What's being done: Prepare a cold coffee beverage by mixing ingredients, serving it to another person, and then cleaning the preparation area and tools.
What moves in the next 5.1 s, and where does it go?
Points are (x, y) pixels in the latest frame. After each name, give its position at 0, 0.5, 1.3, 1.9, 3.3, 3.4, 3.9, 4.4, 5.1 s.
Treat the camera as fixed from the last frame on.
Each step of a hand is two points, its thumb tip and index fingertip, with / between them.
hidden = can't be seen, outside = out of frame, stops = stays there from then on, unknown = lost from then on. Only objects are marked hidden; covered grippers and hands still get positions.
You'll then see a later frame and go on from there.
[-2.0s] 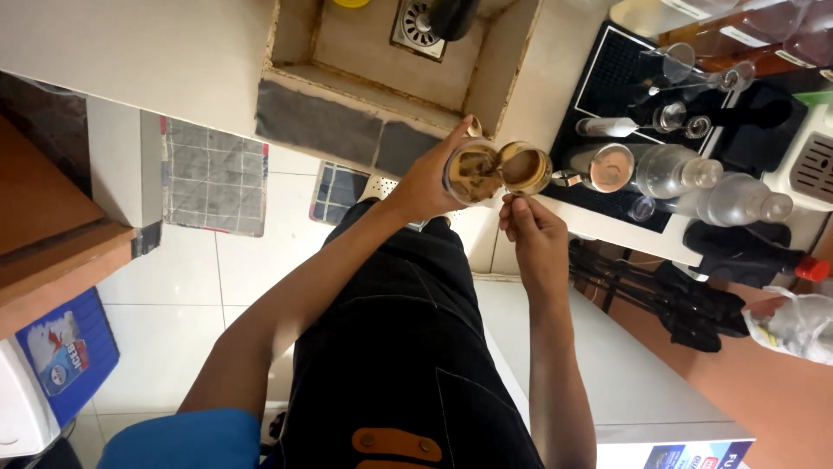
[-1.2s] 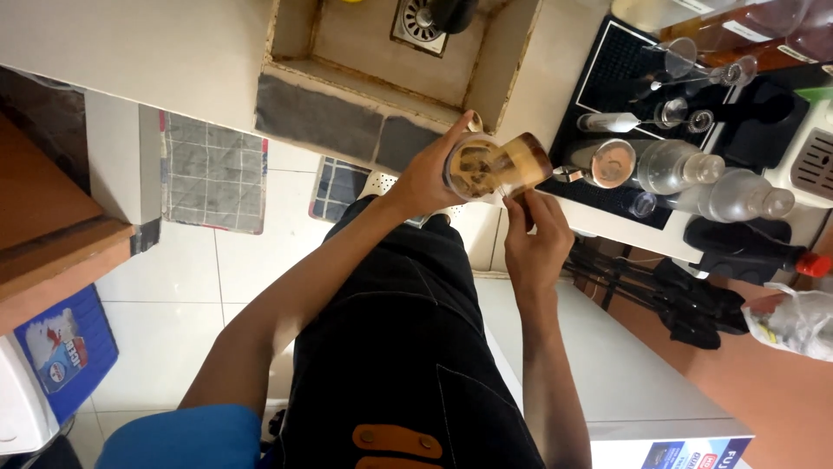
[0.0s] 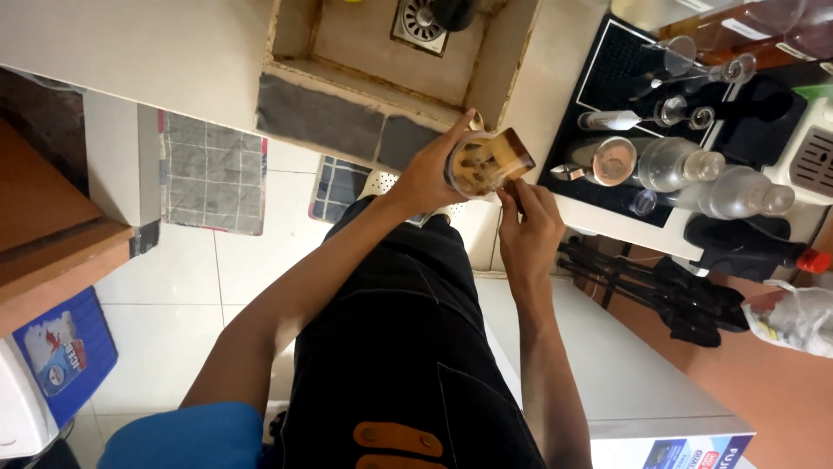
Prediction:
small glass espresso pitcher with wooden handle: (505, 155) (508, 153) (527, 157) (510, 177) (484, 141) (487, 140) (504, 145) (512, 136) (512, 139)
long twisted metal bar spoon: hidden hidden (521, 197) (521, 197) (592, 217) (588, 220) (640, 230) (672, 233) (602, 255)
left hand: (486, 198)/(471, 103) (485, 195)/(471, 101) (435, 161)/(442, 137) (492, 205)/(485, 200) (462, 174)/(457, 159) (467, 175)/(462, 160) (479, 178)/(473, 162) (476, 172)/(474, 152) (467, 162)/(472, 141)
right hand: (504, 190)/(514, 177) (507, 188)/(517, 174) (525, 190)/(505, 191) (474, 217)/(477, 195) (629, 267)/(634, 266) (647, 283)/(651, 276) (680, 276)/(660, 241) (699, 260)/(691, 249) (617, 306)/(610, 284)

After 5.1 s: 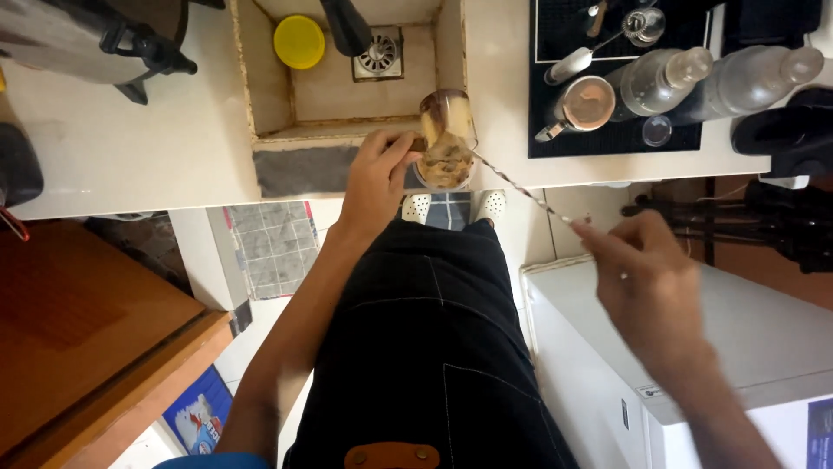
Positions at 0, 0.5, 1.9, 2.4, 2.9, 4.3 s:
small glass espresso pitcher with wooden handle: (446, 120) (444, 149) (455, 142) (451, 143) (452, 124) (467, 147)
long twisted metal bar spoon: (531, 197) (512, 239) (516, 247) (518, 246) (527, 253) (530, 249)
left hand: (413, 156)/(410, 135) (400, 174)/(410, 151) (410, 159)/(423, 142) (408, 160)/(418, 138) (414, 153)/(416, 136) (423, 161)/(434, 139)
right hand: (592, 247)/(574, 226) (544, 284)/(542, 270) (541, 286)/(538, 274) (554, 293)/(548, 277) (567, 312)/(564, 292) (564, 300)/(557, 288)

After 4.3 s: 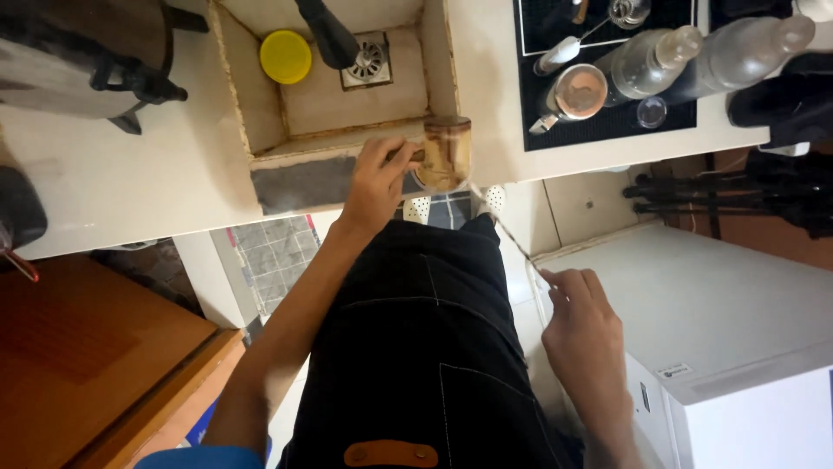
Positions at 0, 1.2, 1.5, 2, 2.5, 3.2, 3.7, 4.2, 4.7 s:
clear plastic cup of iced coffee: (441, 179) (441, 179) (441, 179) (441, 179) (441, 179) (441, 179) (433, 178) (392, 182) (392, 182)
small glass espresso pitcher with wooden handle: (446, 149) (426, 131) (424, 134) (379, 135) (353, 175) (328, 189) stops
long twisted metal bar spoon: (515, 242) (504, 232) (508, 231) (508, 221) (519, 222) (541, 218) (475, 175) (455, 175) hidden
left hand: (406, 167)/(415, 144) (388, 153)/(393, 133) (389, 159)/(384, 140) (348, 162)/(347, 149) (326, 190)/(330, 189) (340, 192)/(323, 154) (442, 214)/(441, 139) (450, 195)/(429, 100) (731, 284)/(740, 281)
right hand: (557, 291)/(548, 279) (550, 291)/(541, 273) (551, 289)/(544, 274) (542, 280)/(537, 263) (546, 270)/(541, 264) (558, 258)/(550, 252) (501, 197)/(502, 190) (505, 202)/(517, 195) (767, 244)/(783, 238)

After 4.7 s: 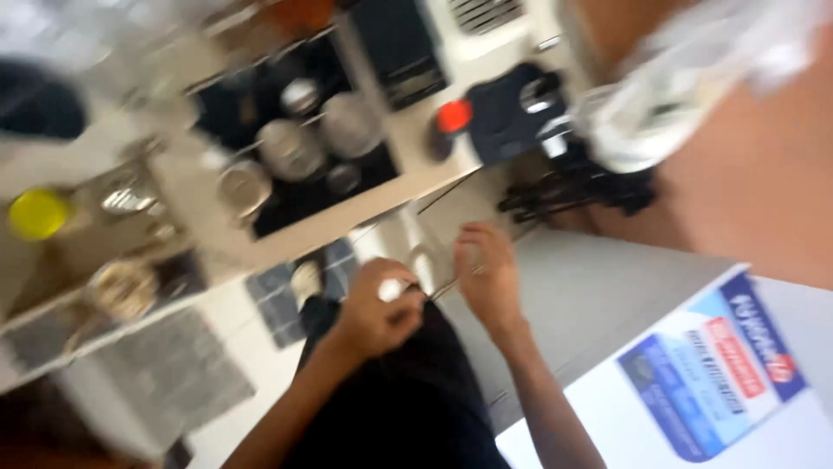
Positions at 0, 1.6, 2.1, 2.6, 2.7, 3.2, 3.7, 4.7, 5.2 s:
clear plastic cup of iced coffee: (125, 290) (125, 290) (125, 290) (125, 290) (125, 290) (125, 290) (141, 273) (174, 274) (174, 300)
clear plastic cup lid: hidden hidden hidden hidden hidden (145, 299) (142, 271) (173, 272) (174, 298)
left hand: (417, 301)/(411, 299) (557, 274)/(574, 263) (490, 300)/(484, 272) (424, 314)/(405, 304) (386, 301)/(370, 289) (152, 313)/(145, 301) (148, 289)/(137, 287) (169, 298)/(154, 297) (172, 332)/(146, 336)

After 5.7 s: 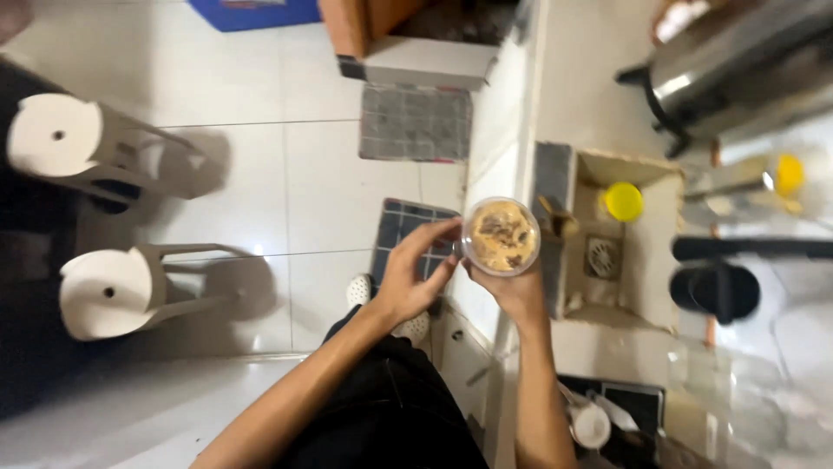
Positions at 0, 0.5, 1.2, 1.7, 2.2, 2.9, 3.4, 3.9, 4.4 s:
clear plastic cup of iced coffee: (501, 237) (295, 246) (44, 252) (20, 383) hidden hidden hidden hidden hidden
long twisted metal bar spoon: (524, 306) (524, 306) (524, 306) (524, 306) (524, 306) (524, 306) (524, 306) (538, 376) (527, 343)
clear plastic cup lid: (502, 236) (292, 243) (24, 249) outside hidden hidden hidden hidden hidden
left hand: (455, 257)/(459, 218) (230, 312)/(215, 286) (107, 335)/(36, 314) (143, 447)/(141, 440) outside (206, 347)/(223, 267) (459, 364)/(464, 271) (583, 203)/(601, 186) (801, 232)/(802, 241)
right hand: (466, 265)/(481, 229) (319, 302)/(271, 221) (95, 296)/(31, 263) (54, 408)/(6, 382) outside (182, 418)/(271, 302) outside/(567, 452) (516, 370)/(523, 381) (521, 324)/(529, 332)

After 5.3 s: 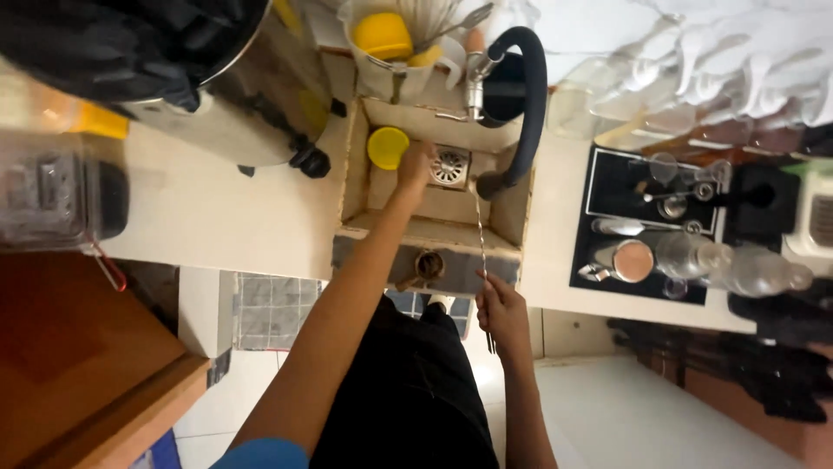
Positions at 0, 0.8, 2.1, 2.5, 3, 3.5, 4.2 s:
long twisted metal bar spoon: (483, 258) (478, 256) (480, 260) (491, 243) (488, 200) (494, 228) hidden
left hand: (435, 146)/(436, 158) (445, 143)/(460, 157) (466, 170)/(474, 169) (471, 171)/(476, 166) (461, 160)/(473, 164) (462, 173)/(468, 171) (452, 156)/(465, 161)
right hand: (486, 286)/(479, 274) (479, 285)/(471, 270) (485, 291)/(476, 277) (499, 275)/(487, 266) (478, 185)/(477, 184) (511, 255)/(504, 240) unknown

